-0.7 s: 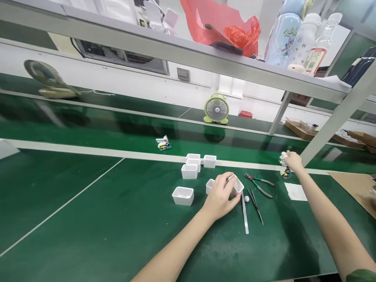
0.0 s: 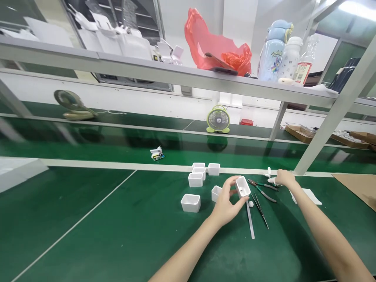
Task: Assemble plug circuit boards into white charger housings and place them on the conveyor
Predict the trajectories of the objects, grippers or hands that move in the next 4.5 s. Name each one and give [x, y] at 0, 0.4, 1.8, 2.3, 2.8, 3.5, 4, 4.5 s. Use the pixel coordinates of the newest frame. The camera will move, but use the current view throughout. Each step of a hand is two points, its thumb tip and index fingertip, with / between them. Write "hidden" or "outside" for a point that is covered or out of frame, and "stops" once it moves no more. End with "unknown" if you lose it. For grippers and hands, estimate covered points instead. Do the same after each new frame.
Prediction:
white charger housing: [243, 186] [253, 200] [252, 205] [252, 205] [252, 203] [252, 205] stops
circuit board with white plug cap: [272, 179] [283, 196] hidden [276, 213] [276, 212] [276, 213] stops
left hand: [245, 197]/[240, 178] [251, 208]/[250, 184] [256, 216]/[257, 189] [256, 215]/[257, 189] [257, 215]/[257, 189] [257, 216]/[257, 190] stops
right hand: [270, 175]/[277, 175] [284, 195]/[277, 173] unknown

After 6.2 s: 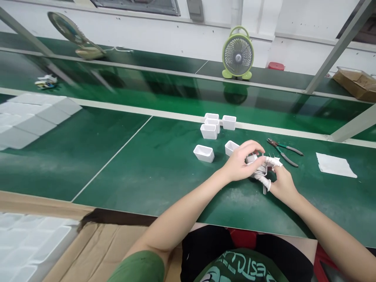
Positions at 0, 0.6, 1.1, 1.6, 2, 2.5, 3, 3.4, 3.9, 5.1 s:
white charger housing: [258, 168] [259, 166] [259, 167] [257, 167] [253, 172] [244, 181] [252, 177] [251, 176] [277, 166] [277, 123]
circuit board with white plug cap: [255, 162] [256, 162] [256, 163] [255, 163] [257, 166] [249, 174] [265, 172] [259, 165] [273, 153] [278, 115]
left hand: [265, 157]/[265, 156] [268, 176]/[268, 159] [266, 181]/[266, 159] [263, 179]/[258, 164] [258, 154]/[262, 148] [230, 131]/[243, 139] [233, 136]/[243, 138] [242, 145]/[250, 144] [273, 182]/[278, 164] [250, 149]/[251, 135]
right hand: [258, 175]/[260, 161] [259, 174]/[261, 163] [260, 178]/[256, 168] [259, 179]/[255, 166] [261, 178]/[255, 170] [252, 188]/[243, 181] [261, 186]/[257, 175] [261, 179]/[258, 163] [283, 163]/[273, 153] [279, 121]/[283, 119]

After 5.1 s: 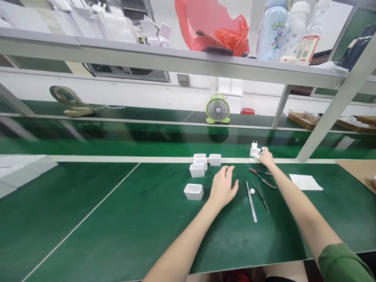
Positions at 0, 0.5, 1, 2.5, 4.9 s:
white charger housing: [256, 154] [251, 179] [256, 191] [249, 181] [242, 178]
circuit board with white plug cap: [254, 147] [244, 179] [247, 195] [241, 185] [235, 179]
long silver tweezers: [251, 202] [251, 202] [251, 202] [288, 183] [258, 207]
left hand: [235, 180]/[234, 167] [248, 186]/[240, 169] [258, 219]/[247, 185] [250, 202]/[240, 178] [241, 187]/[230, 173]
right hand: [256, 152]/[259, 150] [255, 183]/[250, 173] [264, 196]/[260, 183] [288, 184]/[293, 181] [257, 211]/[255, 213]

